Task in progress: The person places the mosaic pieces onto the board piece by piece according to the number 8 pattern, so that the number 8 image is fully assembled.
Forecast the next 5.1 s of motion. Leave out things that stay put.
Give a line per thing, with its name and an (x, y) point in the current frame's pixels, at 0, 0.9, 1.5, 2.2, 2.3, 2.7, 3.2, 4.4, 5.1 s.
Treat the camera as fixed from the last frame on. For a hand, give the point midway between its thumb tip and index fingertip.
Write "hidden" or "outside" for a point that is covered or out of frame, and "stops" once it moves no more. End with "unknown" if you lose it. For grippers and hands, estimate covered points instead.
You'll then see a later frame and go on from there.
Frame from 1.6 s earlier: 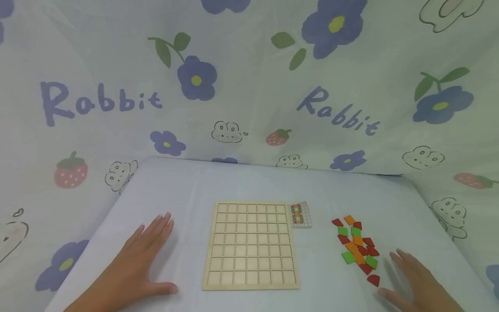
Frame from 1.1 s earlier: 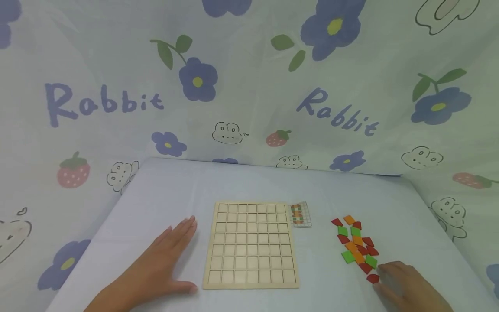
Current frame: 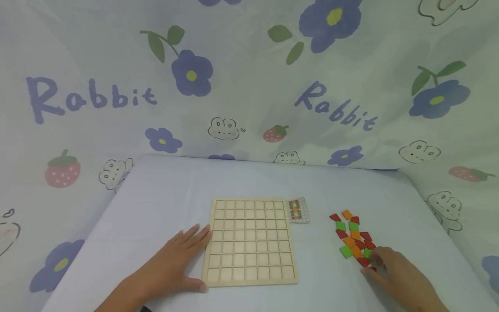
orange square tile: (356, 251) (356, 252) (332, 229) (260, 202) (256, 202) (251, 203) stops
right hand: (358, 270) (352, 263) (328, 237) (255, 205) (251, 205) (247, 206) (245, 207) (307, 211) (336, 235)

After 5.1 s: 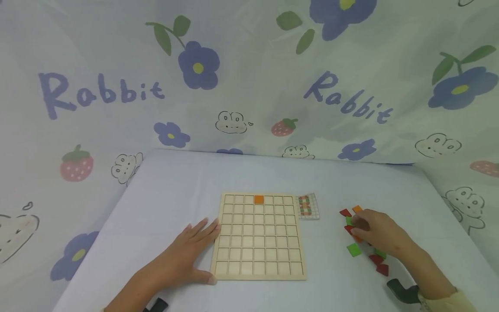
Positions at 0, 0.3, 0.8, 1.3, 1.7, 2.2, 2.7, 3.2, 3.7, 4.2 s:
red quarter-circle tile: (349, 230) (348, 229) (350, 229) (344, 223) (313, 201) (282, 194) (269, 197) stops
right hand: (345, 231) (344, 233) (345, 234) (340, 226) (309, 202) (278, 195) (265, 198) stops

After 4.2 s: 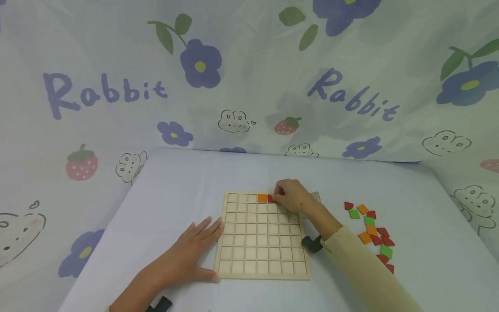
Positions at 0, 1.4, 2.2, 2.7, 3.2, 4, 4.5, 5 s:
green square tile: (358, 249) (358, 249) (359, 247) (359, 247) (357, 246) (347, 245) (312, 224) (280, 206)
right hand: (266, 199) (354, 249) (353, 250) (353, 249) (349, 249) (342, 246) (309, 223) (274, 204)

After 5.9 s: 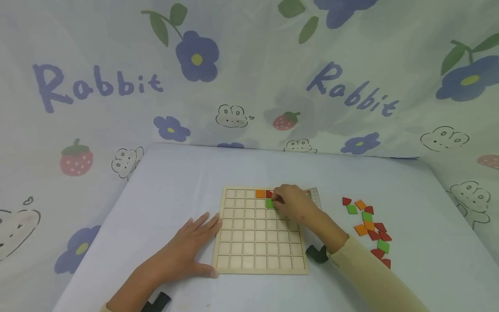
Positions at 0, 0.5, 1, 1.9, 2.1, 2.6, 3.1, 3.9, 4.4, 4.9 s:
red quarter-circle tile: (387, 263) (387, 263) (387, 263) (387, 263) (385, 262) (383, 262) (354, 242) (298, 218) (281, 210) (277, 212)
right hand: (265, 205) (271, 215) (306, 228) (372, 258) (376, 266) (377, 268) (350, 246) (294, 219) (278, 211) (274, 212)

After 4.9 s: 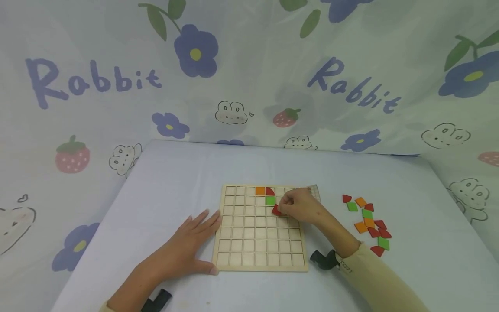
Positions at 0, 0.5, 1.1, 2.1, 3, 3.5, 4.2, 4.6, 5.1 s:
orange square tile: (361, 227) (361, 227) (361, 227) (361, 227) (361, 227) (360, 227) (360, 226) (347, 222) (307, 209)
right hand: (274, 210) (273, 211) (268, 218) (274, 215) (348, 218) (353, 231) (354, 232) (344, 227) (303, 214)

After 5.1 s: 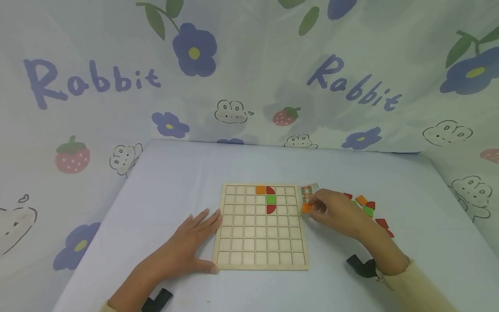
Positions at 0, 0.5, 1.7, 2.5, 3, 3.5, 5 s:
orange square tile: (307, 208) (269, 210) (262, 209) stops
right hand: (303, 213) (264, 213) (255, 212) (275, 222) (321, 228) (360, 230) (367, 214)

